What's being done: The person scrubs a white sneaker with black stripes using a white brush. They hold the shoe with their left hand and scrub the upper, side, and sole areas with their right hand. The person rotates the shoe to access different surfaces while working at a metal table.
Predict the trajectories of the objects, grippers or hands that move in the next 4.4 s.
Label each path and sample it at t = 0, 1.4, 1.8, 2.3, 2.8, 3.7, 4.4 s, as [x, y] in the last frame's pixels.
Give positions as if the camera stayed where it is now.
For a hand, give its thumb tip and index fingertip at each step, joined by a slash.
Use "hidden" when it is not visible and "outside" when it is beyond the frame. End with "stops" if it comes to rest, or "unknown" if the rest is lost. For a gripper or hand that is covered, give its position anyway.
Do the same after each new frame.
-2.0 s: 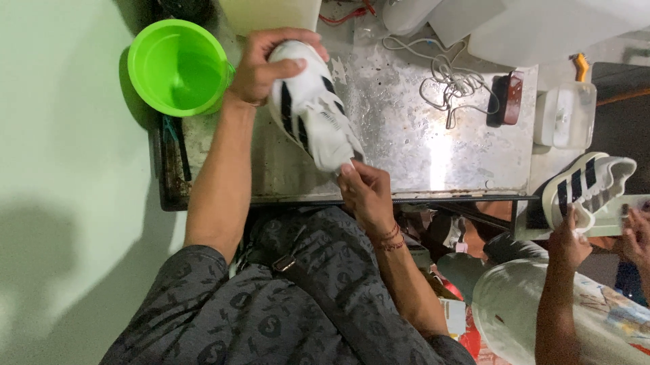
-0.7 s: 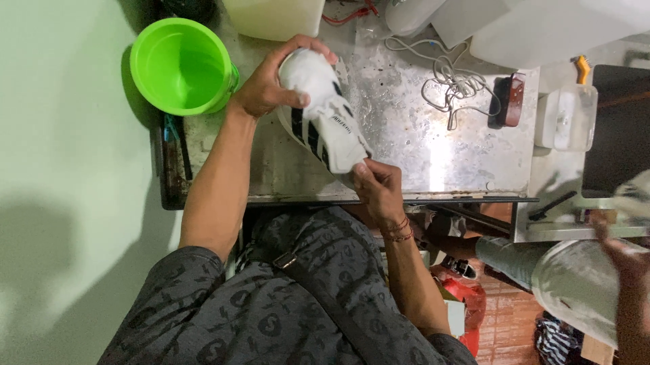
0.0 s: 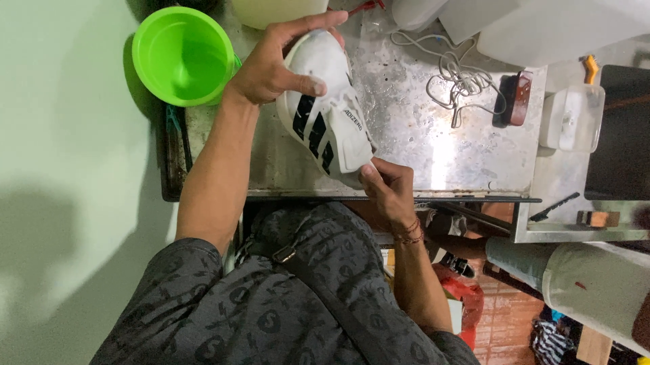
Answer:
white sneaker with black stripes: [325, 106] [319, 106] [318, 102] [311, 96] [317, 98] [328, 90] [314, 83]
white brush: hidden [362, 179] [361, 176] [356, 176] [358, 174] [363, 170] [360, 156]
left hand: [325, 91]/[343, 19] [288, 94]/[315, 4] [287, 94]/[307, 8] [266, 90]/outside [275, 86]/[289, 2] [295, 76]/[308, 3] [275, 68]/outside
right hand: [363, 166]/[354, 166] [364, 177]/[363, 199] [362, 175]/[361, 200] [360, 180]/[358, 198] [359, 170]/[357, 193] [366, 165]/[365, 177] [367, 165]/[352, 166]

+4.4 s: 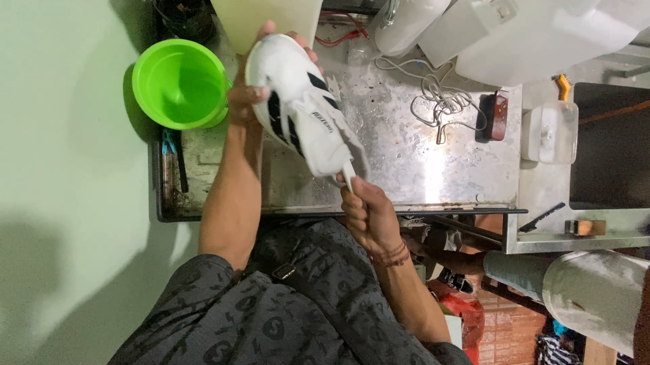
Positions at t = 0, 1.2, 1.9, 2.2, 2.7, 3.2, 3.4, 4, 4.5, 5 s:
white sneaker with black stripes: [302, 105] [303, 106] [317, 127] [318, 131] [318, 138] stops
white brush: [348, 172] [351, 171] [361, 172] [351, 170] [351, 168] [349, 161] [344, 151] [354, 158] [355, 162] [344, 152]
left hand: [266, 93]/[272, 26] [262, 89]/[265, 23] [290, 100]/[298, 60] [300, 117]/[289, 75] [305, 101]/[299, 120] [306, 95]/[319, 90] [317, 122]/[330, 100] [319, 99]/[320, 104] [313, 99]/[317, 105] [321, 103]/[319, 109]
right hand: [355, 181]/[341, 182] [362, 187]/[346, 186] [367, 184]/[355, 185] [347, 181]/[349, 160] [345, 181]/[350, 161] [351, 171]/[357, 154] [353, 168]/[351, 149] [365, 182]/[368, 165] [369, 185]/[369, 171] [354, 173]/[355, 158]

